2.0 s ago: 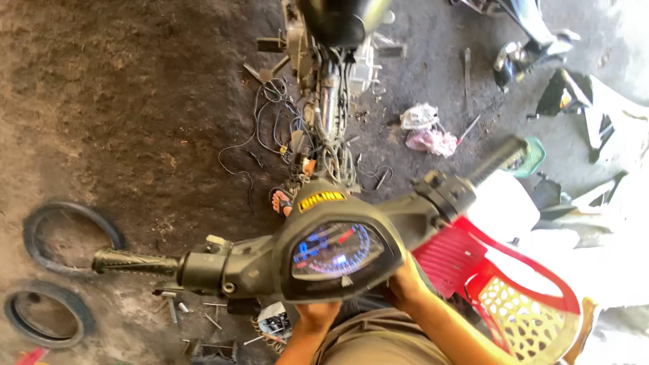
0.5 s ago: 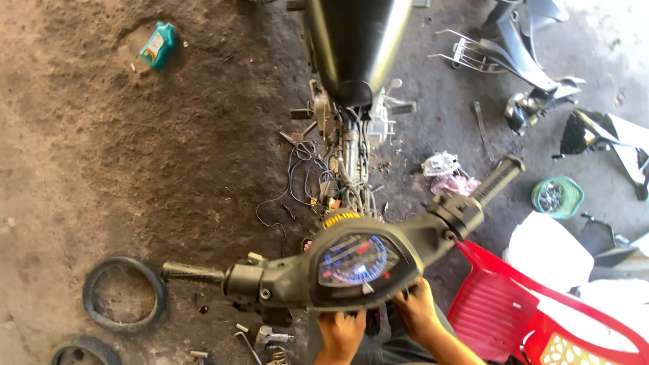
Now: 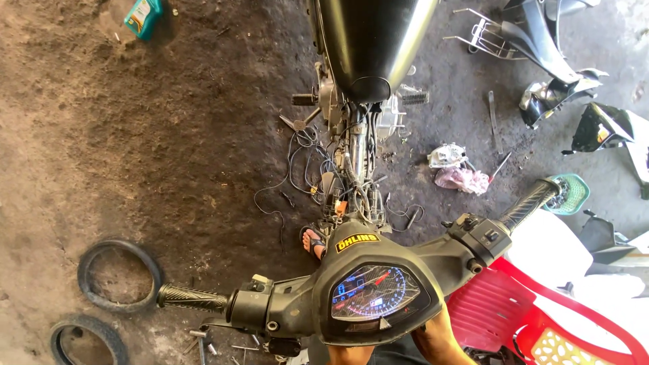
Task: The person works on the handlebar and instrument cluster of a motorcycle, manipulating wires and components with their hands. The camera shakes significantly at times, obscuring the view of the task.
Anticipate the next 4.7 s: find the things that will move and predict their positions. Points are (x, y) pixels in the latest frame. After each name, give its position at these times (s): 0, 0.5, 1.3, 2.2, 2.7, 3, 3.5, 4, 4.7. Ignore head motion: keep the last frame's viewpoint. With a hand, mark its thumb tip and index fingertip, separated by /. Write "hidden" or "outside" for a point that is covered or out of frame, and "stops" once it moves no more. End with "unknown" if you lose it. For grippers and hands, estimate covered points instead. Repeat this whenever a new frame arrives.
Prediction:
bundle of handlebar wires with connectors: hidden hidden hidden (392, 317) (385, 315) (397, 324) (400, 330) (394, 316) (397, 312)
left hand: (368, 306)/(361, 296) (373, 310)/(363, 300) (366, 320)/(359, 308) (371, 327)/(361, 314) (358, 319)/(352, 311) (361, 329)/(381, 326) (384, 335)/(393, 331) (382, 326)/(382, 318) (381, 321)/(377, 311)
right hand: (406, 304)/(406, 276) (402, 301)/(400, 284) (406, 298)/(401, 281) (397, 306)/(397, 290) (384, 329)/(386, 319) (394, 341)/(403, 336) (398, 342)/(403, 332) (400, 310)/(392, 305) (404, 300)/(393, 294)

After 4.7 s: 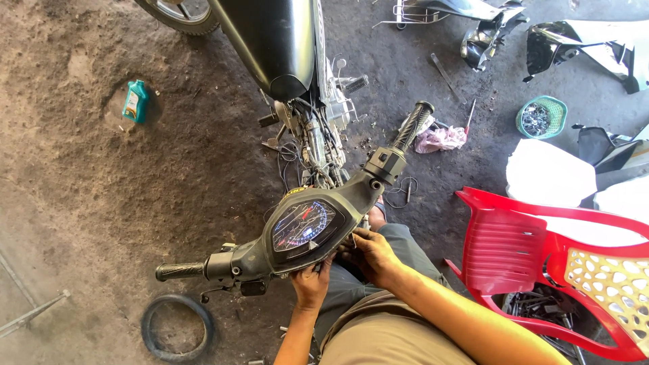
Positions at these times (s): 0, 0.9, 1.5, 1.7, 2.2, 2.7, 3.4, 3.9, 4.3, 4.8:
right hand: (351, 234)/(343, 232) (350, 227)/(344, 225) (348, 233)/(346, 220) (349, 235)/(348, 227) (349, 232)/(348, 227) (346, 231)/(344, 225) (350, 231)/(350, 226) (351, 231)/(350, 226) (355, 231)/(350, 228) (355, 230)/(356, 231)

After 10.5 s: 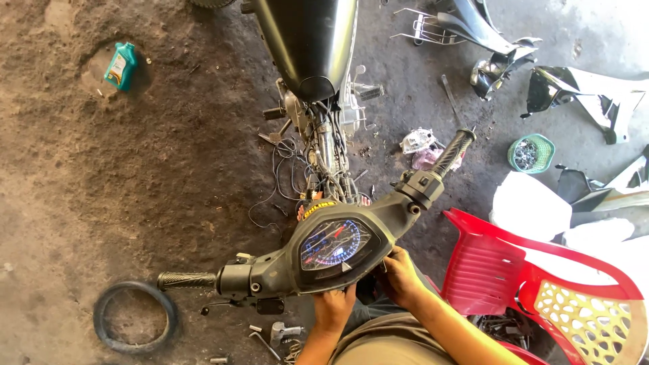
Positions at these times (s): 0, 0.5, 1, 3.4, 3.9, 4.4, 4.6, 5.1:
bundle of handlebar wires with connectors: (377, 268) (373, 270) (374, 272) (370, 265) (379, 255) (367, 273) stops
left hand: (355, 275)/(341, 261) (352, 275)/(341, 260) (350, 275)/(341, 263) (368, 264)/(371, 255) (377, 275)/(374, 262) (363, 283)/(361, 279) (363, 282)/(361, 278) (360, 280)/(356, 274)

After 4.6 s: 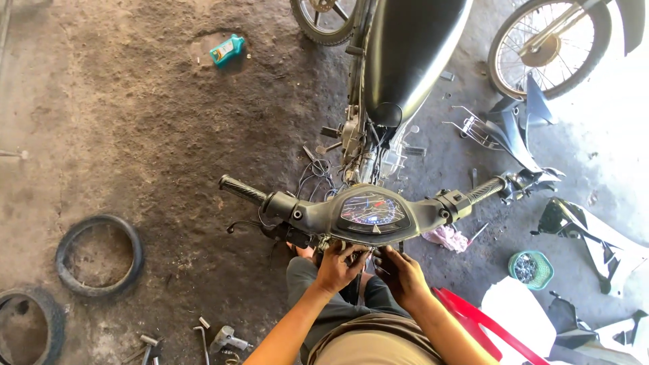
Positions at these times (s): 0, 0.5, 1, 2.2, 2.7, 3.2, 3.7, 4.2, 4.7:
left hand: (366, 255)/(366, 250) (365, 250)/(364, 244) (368, 249)/(365, 237) (371, 255)/(367, 236) (371, 249)/(367, 233) (364, 252)/(359, 236) (354, 244)/(352, 233) (353, 245)/(351, 232) (364, 246)/(365, 234)
right hand: (391, 250)/(383, 248) (387, 244)/(379, 246) (386, 244)/(377, 246) (379, 248)/(376, 247) (381, 247)/(378, 241) (386, 244)/(383, 238) (381, 247)/(375, 242) (364, 247)/(364, 243) (374, 254)/(377, 244)

